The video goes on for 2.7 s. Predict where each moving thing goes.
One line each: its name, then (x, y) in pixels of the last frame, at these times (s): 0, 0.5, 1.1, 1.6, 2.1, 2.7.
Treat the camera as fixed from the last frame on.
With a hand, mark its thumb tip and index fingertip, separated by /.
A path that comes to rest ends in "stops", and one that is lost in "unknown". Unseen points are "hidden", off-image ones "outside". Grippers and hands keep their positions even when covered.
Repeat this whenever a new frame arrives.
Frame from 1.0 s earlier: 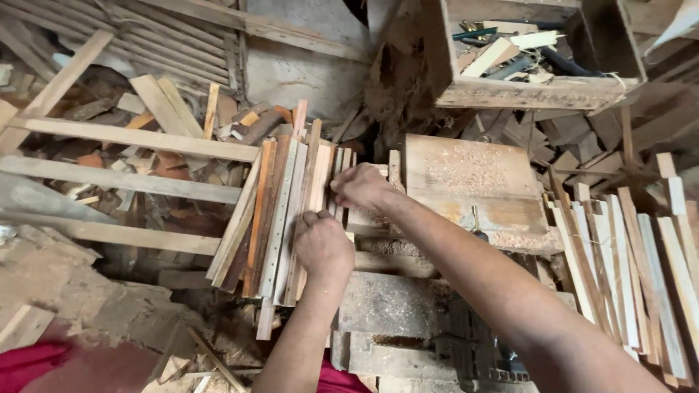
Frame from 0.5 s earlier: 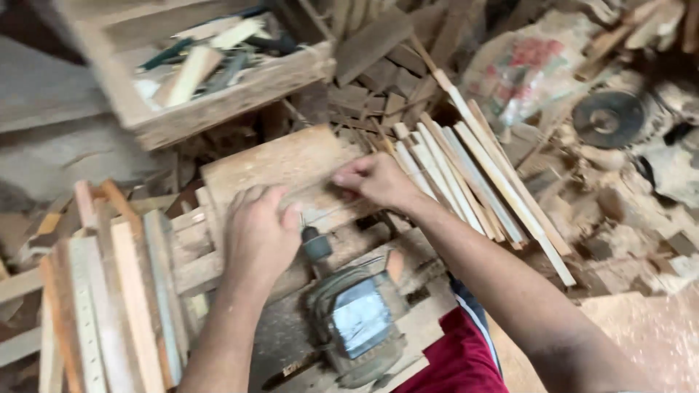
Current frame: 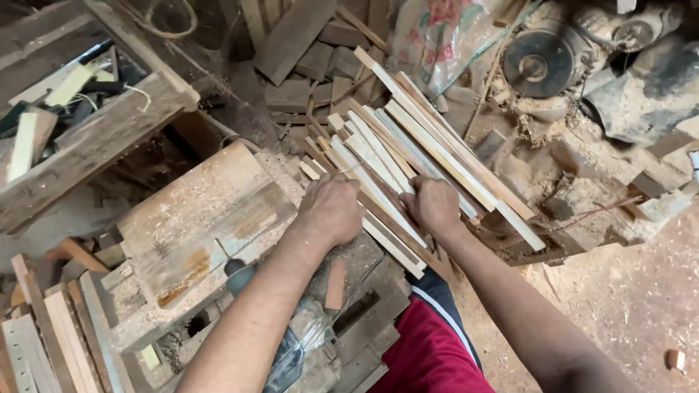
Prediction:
pale white wooden strip: (391, 169) (400, 176) (280, 192) (241, 200) (257, 201) (256, 202)
left hand: (358, 211)/(354, 199) (351, 205)/(349, 191) (220, 216)/(217, 199) (175, 254)/(172, 234) (200, 252)/(193, 239) (200, 249)/(195, 237)
right hand: (404, 199)/(411, 189) (415, 179)/(412, 186) (325, 195)/(319, 174) (243, 214)/(232, 200) (236, 226)/(235, 210) (231, 230)/(228, 208)

